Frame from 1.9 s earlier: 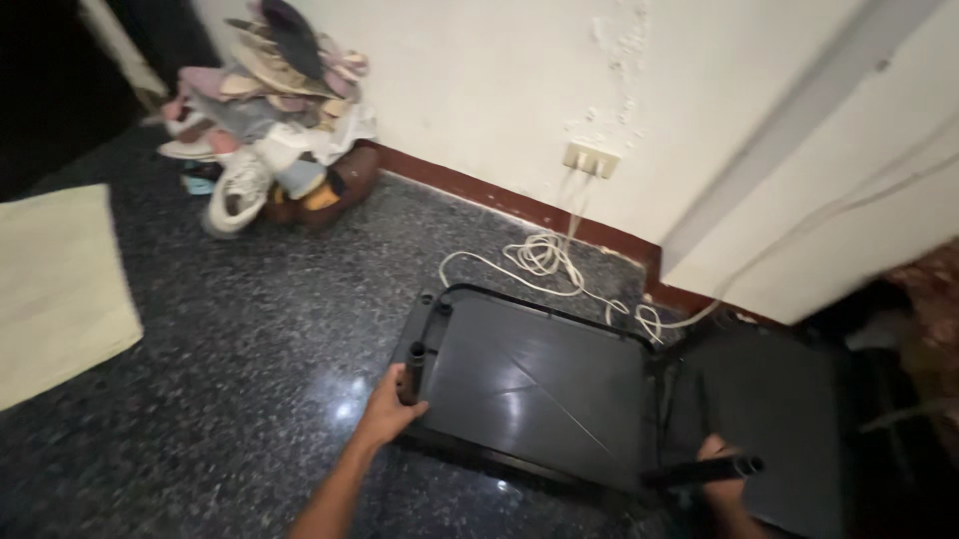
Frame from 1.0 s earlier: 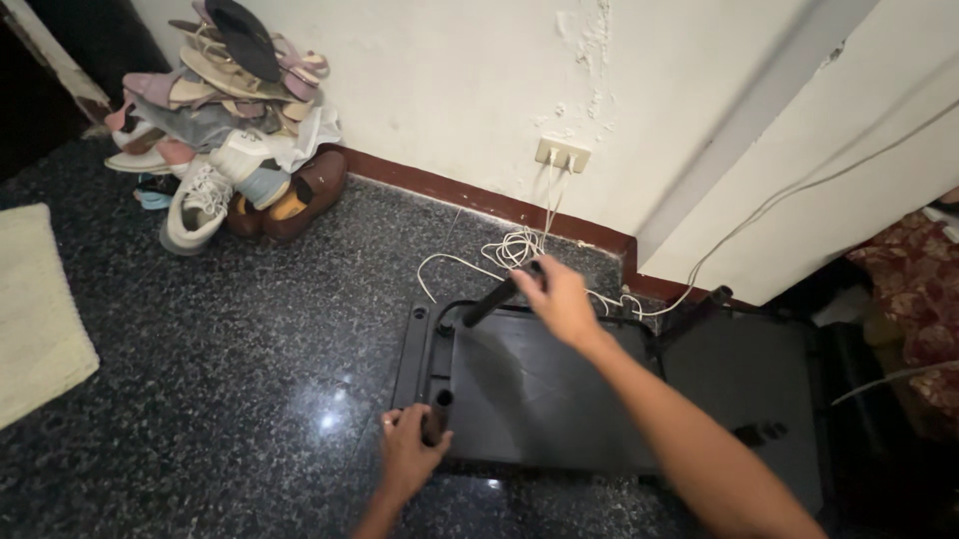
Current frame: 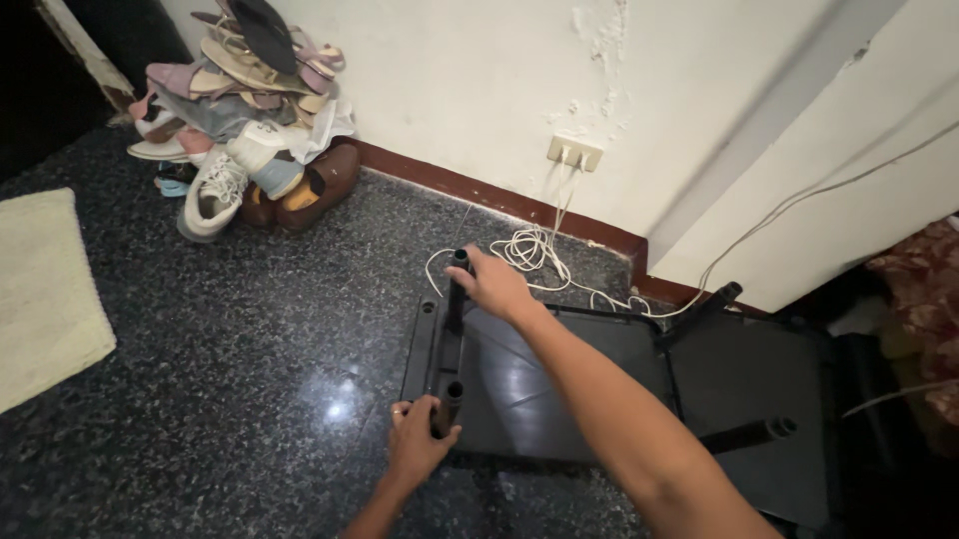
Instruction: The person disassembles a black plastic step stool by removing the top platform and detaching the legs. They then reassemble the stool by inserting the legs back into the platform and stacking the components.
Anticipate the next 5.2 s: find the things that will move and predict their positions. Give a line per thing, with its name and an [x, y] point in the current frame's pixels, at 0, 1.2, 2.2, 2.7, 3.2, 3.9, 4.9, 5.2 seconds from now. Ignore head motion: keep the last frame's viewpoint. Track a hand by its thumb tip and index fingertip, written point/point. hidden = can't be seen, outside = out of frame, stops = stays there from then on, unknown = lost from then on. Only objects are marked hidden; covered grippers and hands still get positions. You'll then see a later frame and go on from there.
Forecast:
black plastic shelf platform with legs: [551, 389] [569, 347] [596, 297] [589, 297] [581, 298] [580, 329] [569, 318] [569, 317]
black plastic tube leg: [457, 289] [443, 259] hidden hidden hidden hidden hidden hidden
left hand: [457, 431]/[438, 405] [459, 317]/[456, 323] [434, 276]/[433, 236] [433, 284]/[430, 246] [426, 293]/[422, 251] [402, 362]/[425, 352] [442, 393]/[430, 387] [441, 396]/[430, 385]
right hand: [451, 273]/[467, 259] [751, 331]/[717, 331] [793, 299]/[761, 290] [790, 285]/[749, 280] [758, 284]/[738, 275] [740, 345]/[725, 336] [664, 422]/[674, 415] [664, 422]/[672, 414]

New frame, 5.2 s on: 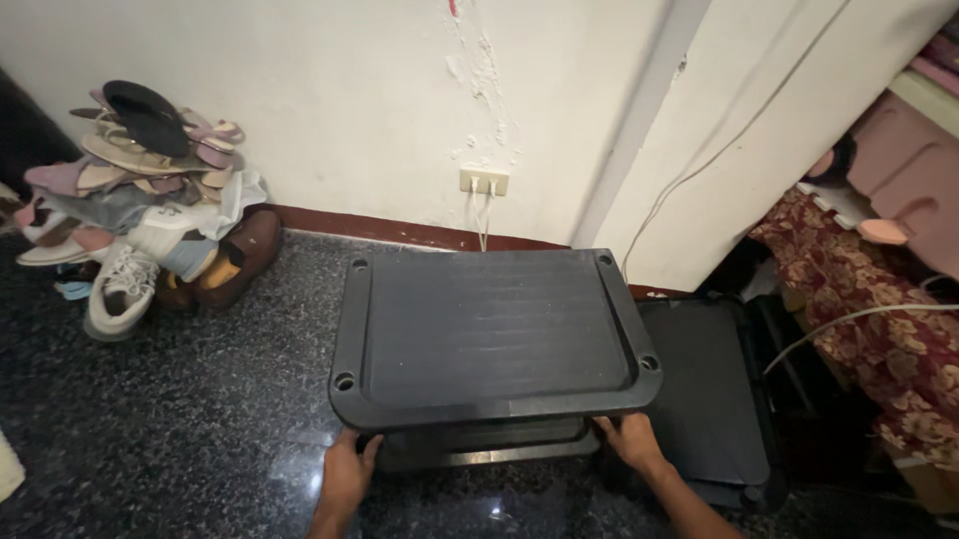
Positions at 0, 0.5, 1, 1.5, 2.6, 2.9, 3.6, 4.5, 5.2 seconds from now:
black plastic shelf platform with legs: [491, 332] [488, 339] [491, 337] [481, 341] [449, 363] [441, 366] [443, 367] [440, 374] [434, 381]
left hand: [378, 435]/[367, 426] [357, 439]/[340, 421] [400, 295]/[395, 278] [665, 313]/[625, 247] [634, 320]/[607, 273] [631, 325]/[604, 276] [633, 321]/[604, 276] [628, 320]/[597, 274] [313, 307]/[276, 308]
right hand: [598, 414]/[605, 405] [641, 424]/[628, 401] [636, 351]/[625, 336] [580, 383]/[571, 370] [569, 364]/[568, 354] [568, 362]/[562, 357] [570, 343]/[554, 337] [560, 327]/[544, 323] [565, 348]/[582, 288]

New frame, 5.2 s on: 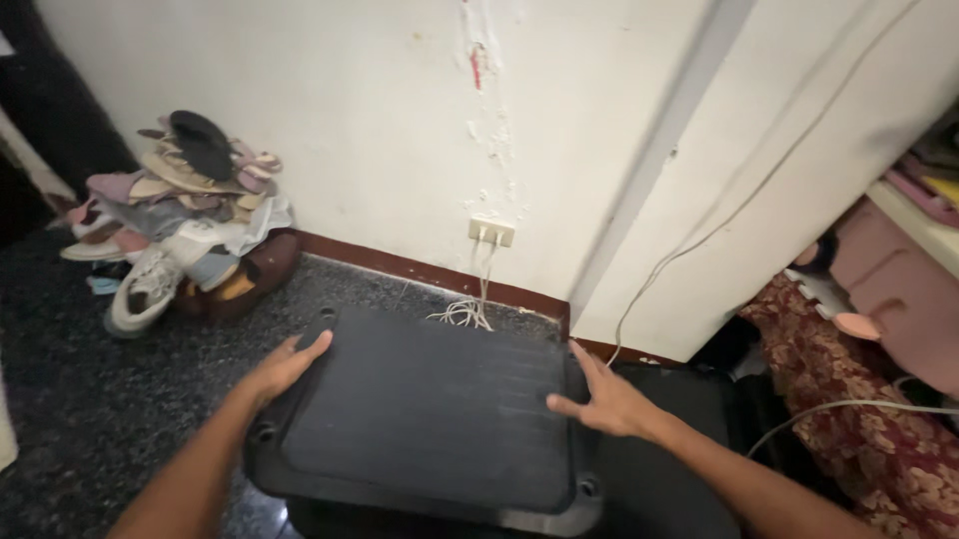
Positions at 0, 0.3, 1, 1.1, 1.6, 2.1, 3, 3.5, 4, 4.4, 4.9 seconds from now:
black plastic shelf platform with legs: [432, 415] [455, 420] [481, 400] [482, 397] [495, 401] [488, 397] [546, 365] [528, 361] [511, 364] stops
black plastic tube leg: hidden hidden hidden hidden hidden hidden [622, 482] [643, 486] [721, 382] [686, 373] [697, 378]
left hand: [333, 332]/[301, 328] [322, 347]/[327, 341] [356, 376]/[369, 368] [345, 371]/[368, 371] [359, 383]/[363, 374] [371, 430]/[336, 402] [594, 416]/[594, 377] [629, 482]/[645, 427] [629, 475]/[643, 427] [635, 457]/[633, 417] [760, 403]/[721, 356]
right hand: [559, 400]/[583, 344] [563, 409]/[605, 349] [323, 372]/[343, 310] [313, 365]/[338, 305] [331, 357]/[352, 303] [661, 423]/[668, 390] [609, 538]/[615, 491] [647, 499]/[652, 486] [673, 401]/[678, 394] [648, 398]/[649, 397] [647, 413]/[657, 383]

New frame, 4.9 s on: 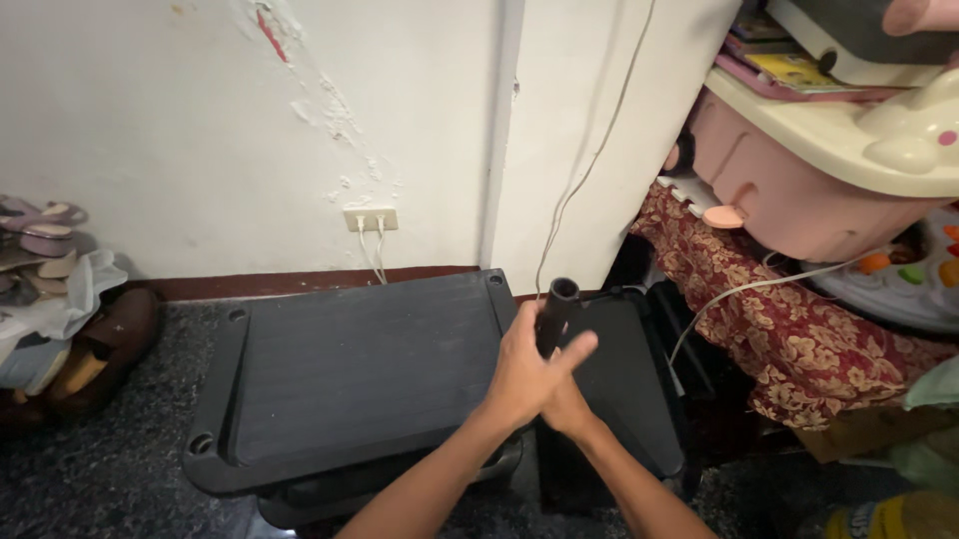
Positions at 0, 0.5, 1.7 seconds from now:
black plastic tube leg: [551, 326] [545, 336] [531, 341]
left hand: [590, 343]/[555, 305] [577, 332]/[564, 345] [564, 319]/[555, 338]
right hand: [519, 373]/[523, 340] [519, 376]/[529, 342] [526, 395]/[532, 358]

